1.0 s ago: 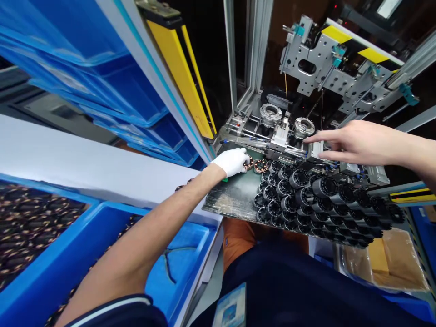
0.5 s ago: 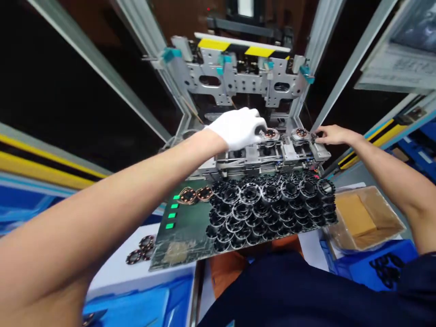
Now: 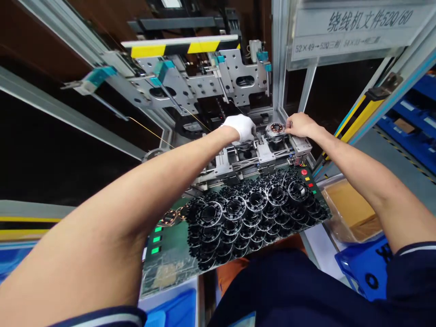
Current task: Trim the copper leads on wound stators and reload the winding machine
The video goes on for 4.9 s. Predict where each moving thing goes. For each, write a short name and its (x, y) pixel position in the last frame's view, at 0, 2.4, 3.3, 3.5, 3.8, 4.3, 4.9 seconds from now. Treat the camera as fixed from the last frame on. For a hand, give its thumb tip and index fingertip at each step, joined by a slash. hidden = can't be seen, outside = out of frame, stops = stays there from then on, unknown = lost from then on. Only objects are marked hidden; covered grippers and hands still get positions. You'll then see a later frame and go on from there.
copper-wound stator: (248, 134) (171, 229) (165, 232) stops
copper-wound stator: (276, 129) (181, 231) stops
unwound silver and black stator core: hidden hidden (115, 192) (151, 176) (132, 169) (153, 178) hidden
unwound silver and black stator core: hidden hidden (212, 149) (222, 154) (213, 142) (224, 154) (157, 176)
left hand: (252, 138)/(251, 135) (189, 236)/(169, 226) (164, 177)/(140, 153) (177, 168)/(159, 157) (163, 164)/(134, 147) (181, 174)/(163, 159) (70, 234)/(66, 191)
right hand: (285, 132)/(286, 130) (132, 236)/(124, 229) (205, 173)/(194, 147) (217, 168)/(211, 151) (204, 159)/(192, 136) (219, 167)/(215, 150) (111, 218)/(138, 155)

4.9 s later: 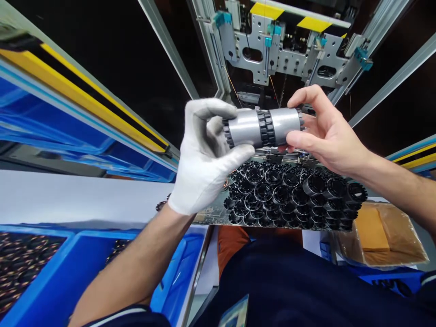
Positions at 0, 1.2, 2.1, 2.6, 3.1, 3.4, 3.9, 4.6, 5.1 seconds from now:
unwound silver and black stator core: (244, 128) (238, 152) (221, 98) (224, 102) (227, 111) stops
unwound silver and black stator core: (284, 126) (282, 137) (268, 108) (265, 107) (263, 117) stops
unwound silver and black stator core: hidden hidden hidden hidden hidden hidden (313, 182) (275, 131) (279, 113)
unwound silver and black stator core: hidden hidden hidden hidden hidden hidden (349, 192) (328, 140) (341, 122)
left hand: (257, 141)/(238, 109) (257, 175)/(246, 157) (238, 109)/(224, 91) (227, 111)/(226, 97) (225, 122)/(228, 94) (239, 129)/(231, 100) (310, 194)/(320, 172) (291, 140)/(274, 123) (290, 129)/(279, 101)
right hand: (282, 143)/(279, 104) (286, 147)/(286, 124) (262, 118)/(260, 103) (264, 119)/(260, 110) (263, 133)/(256, 120) (275, 134)/(261, 108) (329, 204)/(319, 181) (314, 148)/(318, 134) (326, 135)/(330, 113)

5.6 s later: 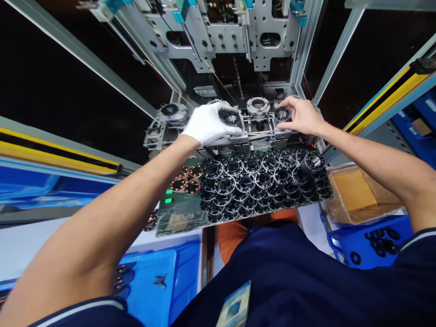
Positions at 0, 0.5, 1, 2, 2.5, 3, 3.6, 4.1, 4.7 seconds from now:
unwound silver and black stator core: (230, 118) (252, 132) (266, 113) (257, 97) (258, 104) stops
unwound silver and black stator core: (283, 114) hidden (319, 114) (298, 95) (295, 102) stops
left hand: (242, 128)/(233, 110) (272, 158)/(266, 105) (281, 131)/(275, 89) (269, 112)/(259, 90) (250, 114)/(246, 95) (189, 128)/(183, 102) (214, 123)/(214, 89) (134, 208)/(112, 181) (171, 209)/(158, 200)
right hand: (275, 127)/(278, 107) (297, 168)/(306, 111) (309, 127)/(305, 88) (295, 111)/(289, 94) (296, 130)/(286, 101) (294, 116)/(290, 86) (265, 112)/(253, 85) (338, 151)/(328, 145) (329, 183)/(321, 173)

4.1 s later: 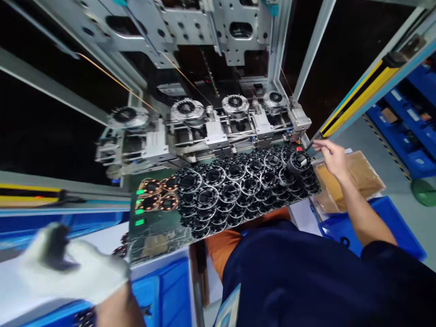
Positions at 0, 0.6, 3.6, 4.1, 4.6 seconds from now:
bunch of tan paper sheets: hidden hidden (240, 219) (240, 219) (241, 210)
small white card: hidden hidden (239, 206) (242, 207) (257, 211)
left hand: (91, 238)/(51, 210) (145, 229)/(126, 220) unknown
right hand: (322, 146)/(312, 141) (317, 177)/(307, 168) (239, 204)/(234, 204) (239, 205)/(235, 206) (256, 214)/(258, 212)

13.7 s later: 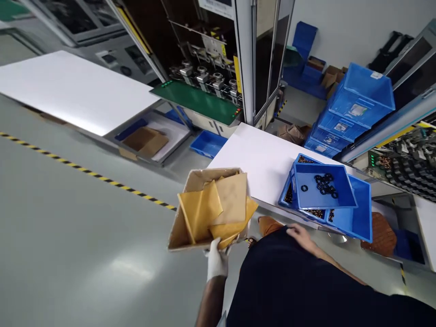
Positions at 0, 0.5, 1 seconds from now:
bunch of tan paper sheets: (218, 208) (256, 161) (293, 139)
open cardboard box: (208, 211) (250, 158) (289, 136)
right hand: (292, 219)/(291, 221) (254, 177)/(252, 181) (286, 151)/(283, 154)

